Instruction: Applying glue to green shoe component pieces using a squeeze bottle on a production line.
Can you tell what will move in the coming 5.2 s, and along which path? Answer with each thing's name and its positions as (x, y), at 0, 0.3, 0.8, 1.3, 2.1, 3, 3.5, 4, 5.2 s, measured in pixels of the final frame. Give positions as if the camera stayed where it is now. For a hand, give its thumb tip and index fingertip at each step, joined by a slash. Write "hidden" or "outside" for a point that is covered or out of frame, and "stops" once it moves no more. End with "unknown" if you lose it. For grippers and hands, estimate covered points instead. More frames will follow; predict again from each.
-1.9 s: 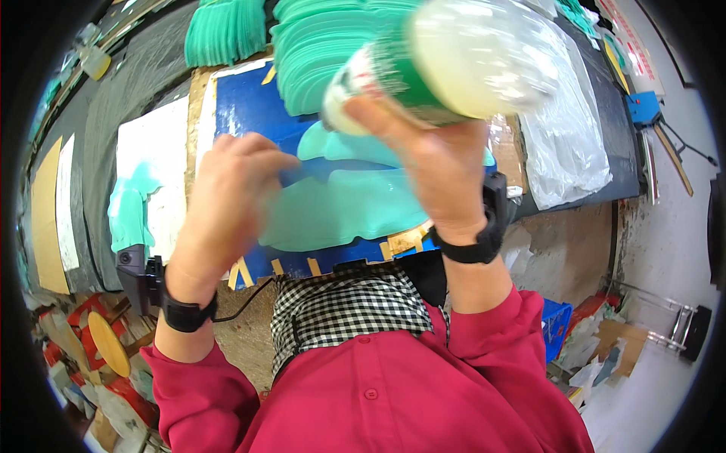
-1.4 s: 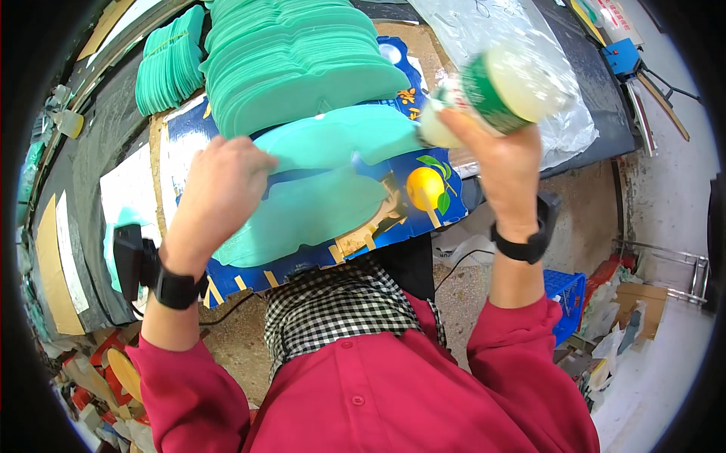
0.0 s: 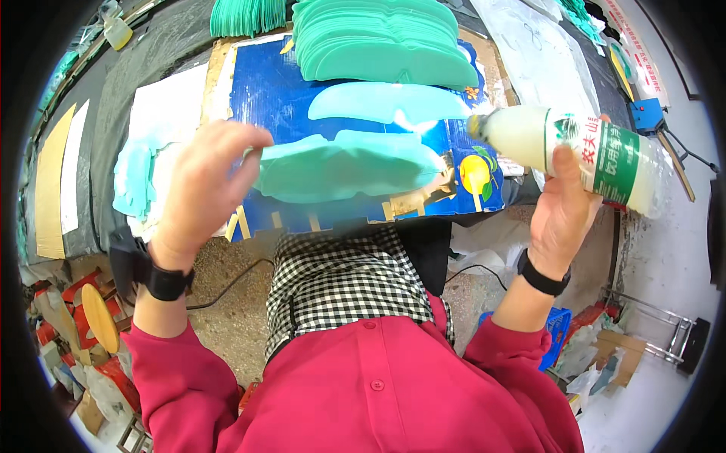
plastic glue bottle with green label: (573, 153) (450, 100) (241, 77) (513, 148) (499, 160) (189, 80) (493, 155) (480, 47) (321, 7)
green wing-shaped shoe piece: (344, 166) (328, 166) (342, 172) stops
green wing-shaped shoe piece: (391, 101) (391, 101) (391, 101) (391, 101) (391, 101) (391, 101) (391, 101) (390, 102) (356, 109)
left hand: (250, 152)/(260, 141) (275, 198)/(289, 183) (295, 220)/(298, 192) (292, 223)/(297, 197) (256, 222)/(260, 205) (281, 241)/(285, 221) (207, 160)/(209, 142) (309, 133)/(322, 120) (257, 122)/(275, 119)
right hand: (562, 144)/(593, 115) (367, 155)/(390, 106) (233, 140)/(243, 77) (455, 176)/(474, 139) (447, 190)/(465, 136) (203, 144)/(216, 91) (436, 197)/(433, 128) (431, 71)/(447, 43) (294, 49)/(328, 8)

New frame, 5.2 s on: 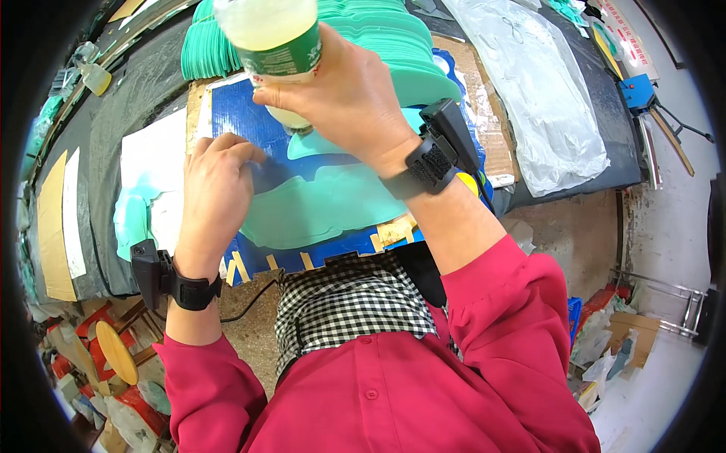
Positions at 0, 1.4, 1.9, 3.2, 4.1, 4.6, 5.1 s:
plastic glue bottle with green label: (275, 48) (334, 58) (544, 122) (230, 121) (412, 106) (516, 158) (342, 119)
green wing-shaped shoe piece: (323, 144) (323, 144) (378, 140) (283, 228) (321, 209) (320, 202) (335, 203)
left hand: (237, 166)/(254, 159) (266, 131)/(275, 120) (317, 150)/(300, 128) (244, 209)/(236, 154) (241, 226)/(224, 159) (255, 251)/(277, 231) (283, 261)/(290, 230)
right hand: (255, 97)/(284, 45) (307, 117)/(334, 74) (519, 116)/(529, 104) (227, 184)/(254, 124) (346, 164)/(367, 109) (501, 162)/(525, 115) (285, 211)/(290, 161)

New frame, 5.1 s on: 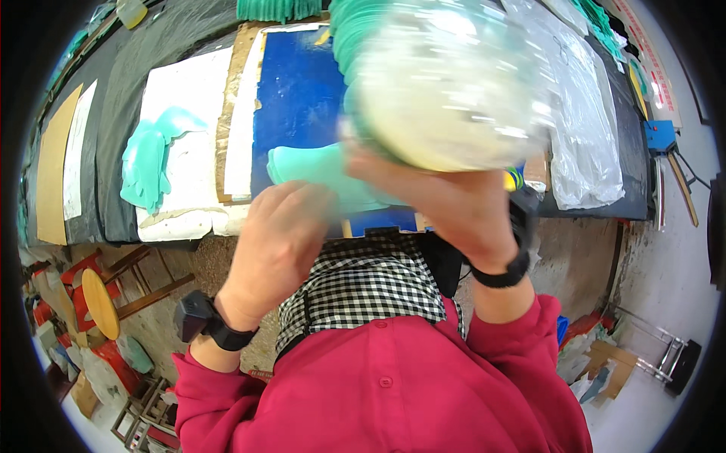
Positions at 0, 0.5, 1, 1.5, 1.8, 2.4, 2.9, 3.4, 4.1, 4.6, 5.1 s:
plastic glue bottle with green label: (445, 91) (251, 74) (538, 194) (264, 88) (504, 217) (167, 172) (583, 170) (564, 126) (502, 114) (593, 143) (446, 149)
green wing-shaped shoe piece: (441, 86) (441, 86) (441, 86) (441, 86) (441, 86) (441, 86) (450, 82) (434, 95) (409, 93) (459, 100) (449, 79)
left hand: (315, 228)/(333, 195) (341, 241)/(345, 203) (332, 240)/(340, 206) (306, 260)/(309, 242) (275, 235)/(281, 218) (240, 50)/(249, 25) (351, 112)/(361, 90) (371, 114)/(362, 88) (360, 148)/(374, 134) (348, 143)/(368, 130) (291, 125)/(312, 114)
right hand: (357, 171)/(374, 117) (243, 147)/(260, 74) (479, 201)/(509, 168) (237, 181)/(250, 109) (429, 230)/(458, 156) (224, 194)/(240, 126) (546, 161)/(597, 137) (509, 115)/(548, 87) (450, 122)/(473, 97) (557, 122)/(574, 114) (408, 155)/(417, 111)

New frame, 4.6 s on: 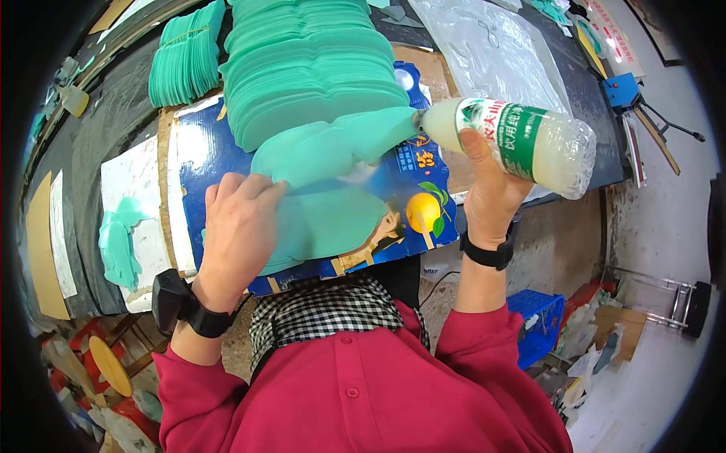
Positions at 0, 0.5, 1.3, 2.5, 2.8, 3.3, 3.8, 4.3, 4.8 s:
plastic glue bottle with green label: (510, 139) (331, 201) (514, 124) (523, 129) (433, 133) (417, 169) (396, 153) (323, 163) (442, 205)
green wing-shaped shoe piece: (338, 145) (319, 130) (342, 143) (338, 143) (305, 141) (302, 219) stops
left hand: (264, 204)/(280, 187) (211, 204)/(226, 189) (270, 174)/(266, 160) (277, 164)/(269, 162) (273, 147)/(268, 148) (238, 267)/(247, 254) (247, 282)/(247, 257) (249, 286)/(251, 268) (253, 285)/(253, 263)
right hand: (459, 129)/(484, 111) (292, 220)/(301, 169) (472, 121)/(495, 108) (486, 115)/(504, 107) (403, 139)/(420, 115) (351, 213)/(377, 151) (326, 196)/(341, 154) (283, 235)/(277, 195) (374, 225)/(406, 183)

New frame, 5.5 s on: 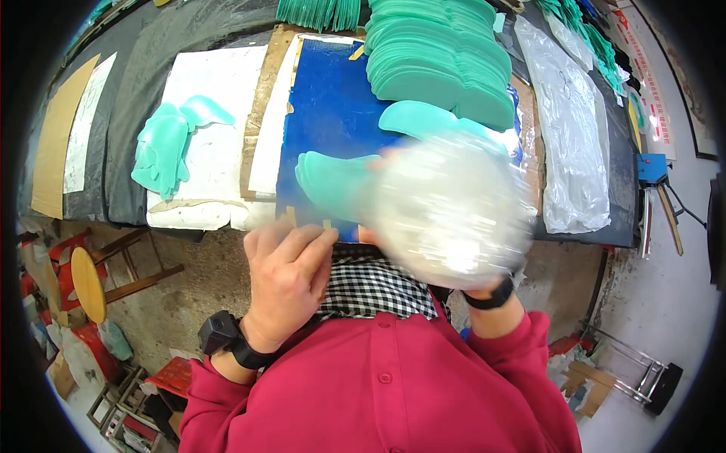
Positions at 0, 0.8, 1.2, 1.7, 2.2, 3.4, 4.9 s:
plastic glue bottle with green label: (448, 210) (546, 171) (563, 240) (548, 188) (529, 140) (280, 107) (273, 111)
green wing-shaped shoe piece: (445, 123) (445, 123) (450, 134) (394, 189) (391, 190) (332, 174) (332, 174)
left hand: (322, 253)/(334, 232) (341, 225)/(345, 205) (379, 122)/(363, 116) (292, 197)/(283, 203) (291, 196)/(292, 176) (296, 246)/(300, 222) (228, 226)/(225, 206)
right hand: (382, 226)/(403, 160) (501, 171)/(518, 151) (574, 242)/(573, 220) (500, 208)/(529, 164) (481, 157)/(497, 129) (272, 188)/(273, 126) (282, 181)/(283, 114)

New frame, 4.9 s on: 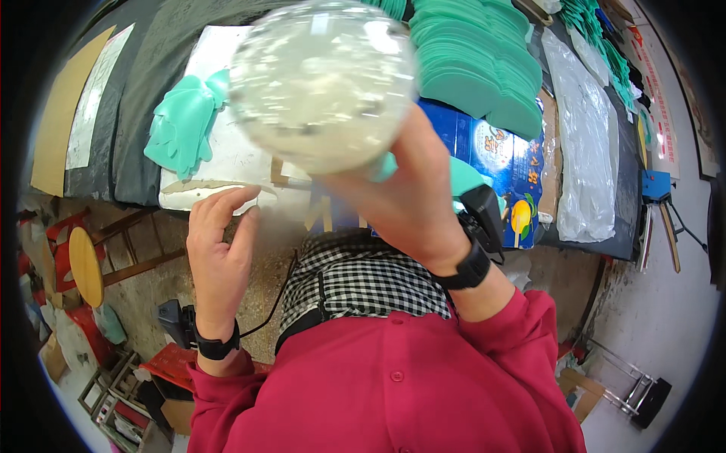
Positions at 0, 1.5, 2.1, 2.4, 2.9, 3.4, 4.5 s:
plastic glue bottle with green label: (326, 93) (576, 219) (561, 195) (390, 94) (564, 205) (442, 215) (562, 230)
green wing-shaped shoe piece: (388, 168) (451, 197) (438, 189) stops
left hand: (251, 212)/(249, 191) (351, 210)/(372, 201) (347, 245)/(373, 208) (357, 248)/(370, 217) (355, 243)/(369, 208) (342, 260)/(354, 242) (367, 245)/(390, 227)
right hand: (324, 169)/(341, 97) (537, 223)/(566, 195) (514, 203)/(531, 179) (358, 168)/(386, 108) (523, 212)/(541, 190) (404, 217)/(434, 159) (516, 232)/(546, 207)

